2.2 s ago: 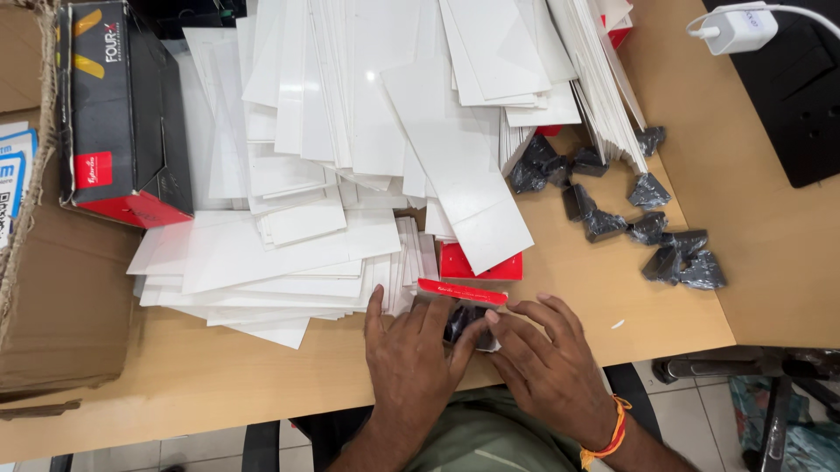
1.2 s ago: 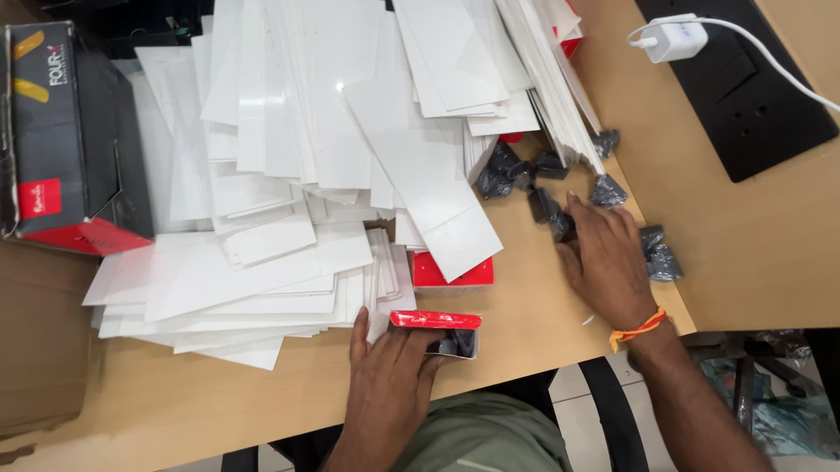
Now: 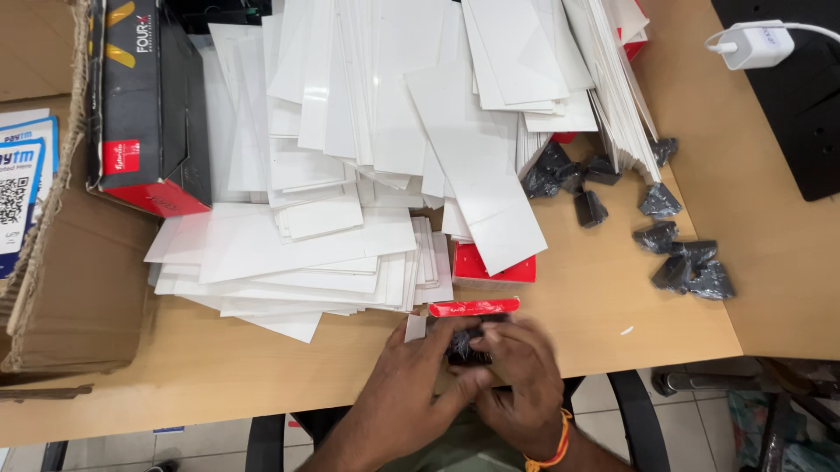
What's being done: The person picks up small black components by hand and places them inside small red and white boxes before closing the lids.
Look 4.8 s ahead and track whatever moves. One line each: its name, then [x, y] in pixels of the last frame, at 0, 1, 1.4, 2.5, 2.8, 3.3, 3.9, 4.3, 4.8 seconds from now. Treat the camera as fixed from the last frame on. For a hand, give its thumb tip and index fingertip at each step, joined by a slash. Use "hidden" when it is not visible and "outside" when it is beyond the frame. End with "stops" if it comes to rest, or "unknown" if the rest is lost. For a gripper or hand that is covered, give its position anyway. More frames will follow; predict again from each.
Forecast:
black plastic-wrapped component: [467, 346] [466, 324] [472, 326] [476, 340] [481, 339] hidden hidden hidden hidden
black plastic-wrapped component: [591, 208] [591, 208] [591, 208] [582, 223] [577, 243] [455, 350] [439, 333] [449, 331] [435, 339]
left hand: [483, 376]/[468, 321] [451, 346]/[443, 309] [448, 348]/[452, 302] [445, 350]/[445, 312] [457, 352]/[448, 313] [452, 397]/[447, 312] [448, 353]/[439, 319] [441, 345]/[436, 330] [430, 337]/[411, 290]
right hand: [468, 362]/[490, 329] [481, 353]/[466, 327] [482, 364]/[475, 340] [566, 256]/[599, 209] [561, 258]/[585, 217] [445, 377]/[479, 304] [459, 377]/[484, 296] [468, 365]/[474, 305] [501, 358]/[525, 323]

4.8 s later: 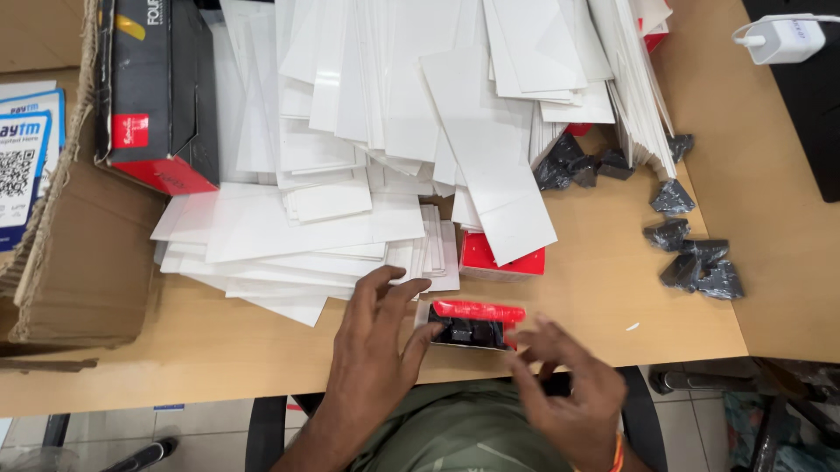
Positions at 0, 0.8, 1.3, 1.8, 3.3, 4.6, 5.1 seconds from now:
small red and white box: [472, 325] [479, 328] [477, 324] [467, 335] [18, 386] [92, 316] [92, 316]
small red and white box: [501, 260] [501, 260] [501, 260] [501, 260] [198, 357] [176, 311] [176, 311]
left hand: [440, 330]/[423, 281] [459, 345]/[453, 319] [461, 341]/[452, 319] [455, 363]/[448, 338] [205, 385]/[149, 369] [401, 366]/[387, 361] [491, 367]/[492, 355]
right hand: [509, 354]/[536, 321] [508, 351]/[522, 334] [505, 348]/[526, 310] [506, 357]/[499, 341] [222, 405]/[233, 313] [484, 314]/[487, 309] [570, 181]/[615, 136]

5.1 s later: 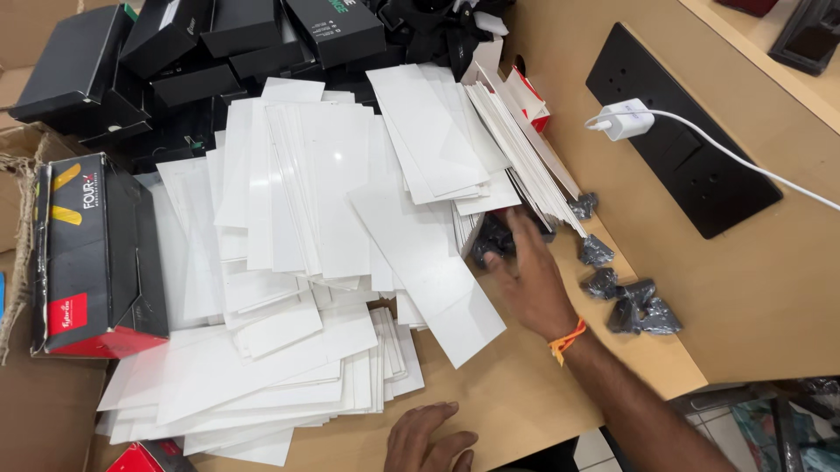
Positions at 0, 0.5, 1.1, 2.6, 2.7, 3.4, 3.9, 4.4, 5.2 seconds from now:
small red and white box: hidden hidden hidden hidden hidden [499, 216] [502, 223] [542, 262] [445, 436]
left hand: [469, 446]/[465, 434] [471, 445]/[467, 441] [471, 446]/[467, 444] [471, 451]/[468, 448] [471, 450]/[468, 447] [468, 451]/[465, 447] [468, 452]/[467, 448] [468, 460]/[468, 452] [465, 456]/[448, 395]
right hand: [490, 255]/[515, 209] [489, 221]/[500, 202] [486, 207]/[500, 214] [483, 205]/[499, 201] [483, 209]/[499, 208] [478, 226]/[507, 211] [488, 234]/[512, 212] [553, 301]/[574, 250] outside/[484, 388]

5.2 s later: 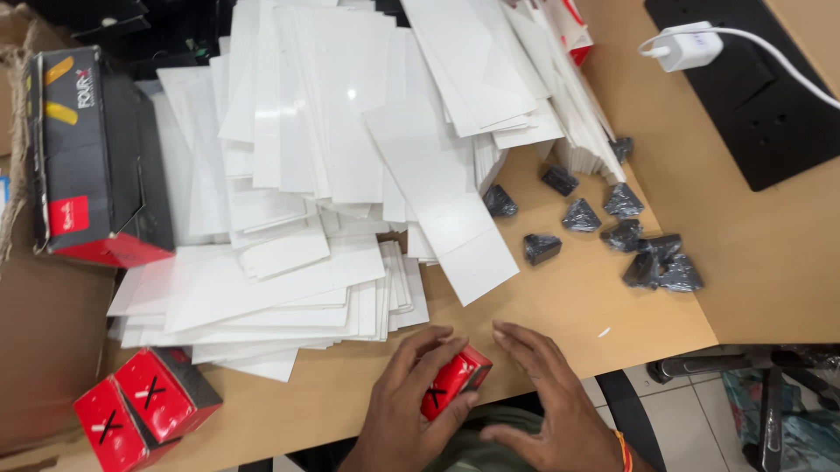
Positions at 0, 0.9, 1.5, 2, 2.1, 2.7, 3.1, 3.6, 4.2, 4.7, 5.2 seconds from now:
small red and white box: [454, 382] [459, 375] [459, 369] [470, 364] [469, 366] [458, 351] [459, 346] [452, 342] [459, 350] [461, 354] [452, 352]
black plastic-wrapped component: [541, 248] [541, 248] [541, 248] [541, 248] [541, 248] [541, 248] [541, 248] [541, 248] [541, 248] [574, 271] [489, 352]
left hand: [476, 402]/[462, 343] [433, 361]/[422, 342] [415, 361]/[419, 347] [441, 388]/[442, 359] [447, 391]/[442, 357] [404, 360]/[407, 333] [408, 367]/[425, 358] [435, 382]/[422, 321] [452, 387]/[428, 331] [455, 390]/[425, 328] [455, 386]/[421, 327]
right hand: [486, 429]/[500, 338] [479, 388]/[480, 315] [482, 397]/[488, 320] [476, 374]/[490, 313] [475, 374]/[486, 316] [505, 338]/[496, 310] [505, 334]/[506, 309] [485, 360]/[492, 321] [538, 288]/[539, 248] [569, 286]/[574, 258] [485, 371]/[476, 329]

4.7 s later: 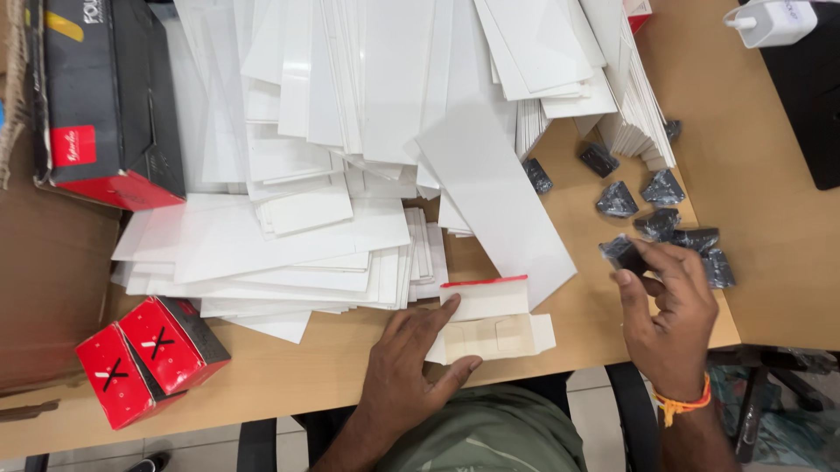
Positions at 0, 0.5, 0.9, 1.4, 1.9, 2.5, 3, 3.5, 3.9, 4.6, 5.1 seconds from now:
small red and white box: [488, 328] [479, 325] [483, 326] [481, 322] [476, 321] [479, 326] [477, 317] [473, 323] [471, 319] [482, 323] [485, 323]
black plastic-wrapped component: [623, 256] [516, 329] [484, 332] [484, 332] [484, 332] [484, 332] [484, 332] [483, 335] [474, 329] [506, 328] [511, 327]
long white card sheet: [495, 210] [495, 210] [600, 337] [593, 339] [587, 329] [553, 124] [439, 35] stops
right hand: [615, 271]/[625, 242] [513, 348]/[509, 305] [552, 306]/[557, 261] [567, 297]/[584, 232] [617, 397]/[592, 324] [584, 179]/[607, 115] [533, 313]/[532, 286] [504, 348]/[487, 316] [492, 350]/[483, 320] [500, 332]/[512, 322] [528, 345]/[538, 325]

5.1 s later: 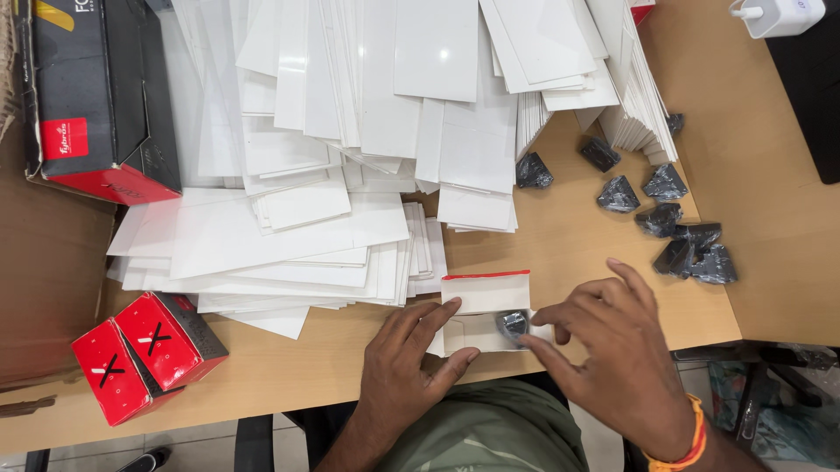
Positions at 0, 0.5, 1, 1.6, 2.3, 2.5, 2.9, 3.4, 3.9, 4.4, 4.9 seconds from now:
black plastic-wrapped component: [533, 172] [533, 172] [533, 172] [533, 172] [549, 205] [575, 280] [492, 330] [488, 328] [489, 337] stops
black plastic-wrapped component: [617, 195] [617, 195] [617, 195] [617, 195] [617, 195] [617, 195] [617, 195] [617, 195] [617, 195] [617, 195] [609, 219]
left hand: [476, 354]/[454, 301] [483, 357]/[466, 330] [513, 361]/[480, 324] [497, 363]/[478, 318] [463, 344]/[443, 301] [464, 342]/[443, 296] [465, 346]/[444, 300] [461, 349]/[447, 310] [473, 365]/[470, 335] [471, 356]/[469, 330] [469, 359]/[455, 327]
right hand: [529, 341]/[539, 321] [510, 353]/[553, 259] [501, 345]/[526, 260] [511, 348]/[530, 254] [554, 224]/[557, 192] [590, 305]/[590, 272] [488, 345]/[506, 326] [473, 342]/[501, 330] [497, 352]/[510, 343] [604, 223]/[635, 178] [611, 237]/[622, 212]

